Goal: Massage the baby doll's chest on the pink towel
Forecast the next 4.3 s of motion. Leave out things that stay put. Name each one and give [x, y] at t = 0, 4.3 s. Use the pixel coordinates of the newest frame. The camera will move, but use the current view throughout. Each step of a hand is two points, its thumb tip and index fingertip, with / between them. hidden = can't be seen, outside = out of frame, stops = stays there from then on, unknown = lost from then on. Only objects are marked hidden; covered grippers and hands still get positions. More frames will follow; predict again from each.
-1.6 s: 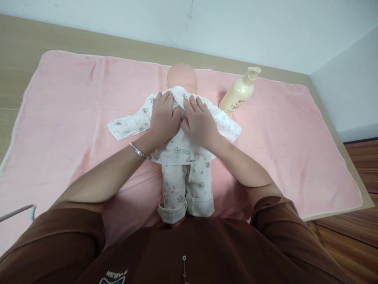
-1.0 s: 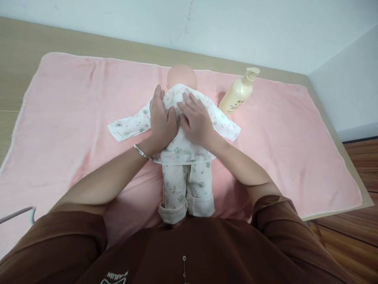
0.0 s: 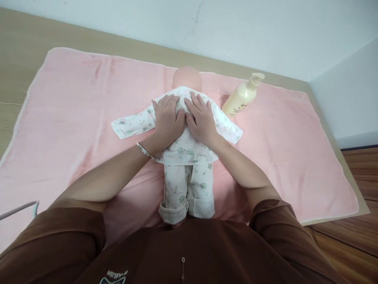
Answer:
left hand: [182, 109]/[183, 100] [159, 48]/[195, 42]
right hand: [190, 112]/[185, 97] [160, 153]/[144, 93]

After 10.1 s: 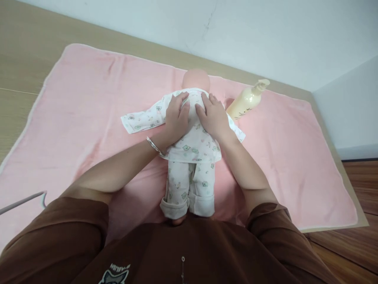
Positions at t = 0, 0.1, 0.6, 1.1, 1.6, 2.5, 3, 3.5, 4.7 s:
left hand: [188, 100]/[189, 95] [187, 99]/[189, 96] [187, 104]/[191, 98] [194, 104]/[190, 96] [196, 115]/[195, 100] [193, 110]/[190, 97] [194, 108]/[192, 97] [192, 110]/[190, 99] [191, 107]/[187, 101]
right hand: [198, 108]/[202, 95] [195, 117]/[198, 102] [193, 121]/[192, 103] [195, 111]/[201, 95] [200, 107]/[204, 96] [197, 114]/[198, 101] [198, 113]/[201, 99] [199, 108]/[204, 101] [199, 115]/[203, 113]

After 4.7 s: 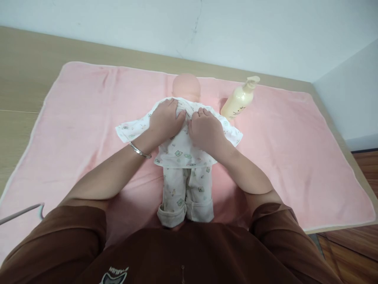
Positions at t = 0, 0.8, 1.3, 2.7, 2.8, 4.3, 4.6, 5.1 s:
left hand: [182, 111]/[179, 106] [184, 114]/[184, 103] [185, 115]/[186, 105] [183, 112]/[181, 102] [184, 111]/[182, 102] [183, 113]/[181, 101] [185, 112]/[182, 102] [172, 106]/[170, 94]
right hand: [190, 119]/[195, 115] [189, 112]/[194, 99] [190, 111]/[196, 101] [190, 113]/[191, 99] [190, 113]/[192, 99] [190, 114]/[189, 105] [189, 114]/[190, 102] [187, 114]/[184, 97]

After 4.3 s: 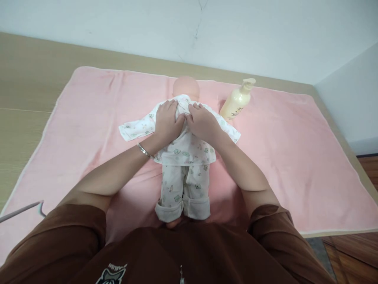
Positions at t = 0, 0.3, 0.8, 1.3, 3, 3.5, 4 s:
left hand: [183, 114]/[181, 102] [185, 112]/[182, 103] [171, 106]/[170, 95] [177, 109]/[180, 100] [218, 63]/[228, 66] [188, 83]/[197, 83] [144, 59]/[169, 52]
right hand: [188, 114]/[189, 106] [188, 115]/[190, 103] [186, 114]/[183, 98] [187, 111]/[186, 92] [234, 80]/[234, 81] [245, 76]/[235, 87] [240, 75]/[238, 72]

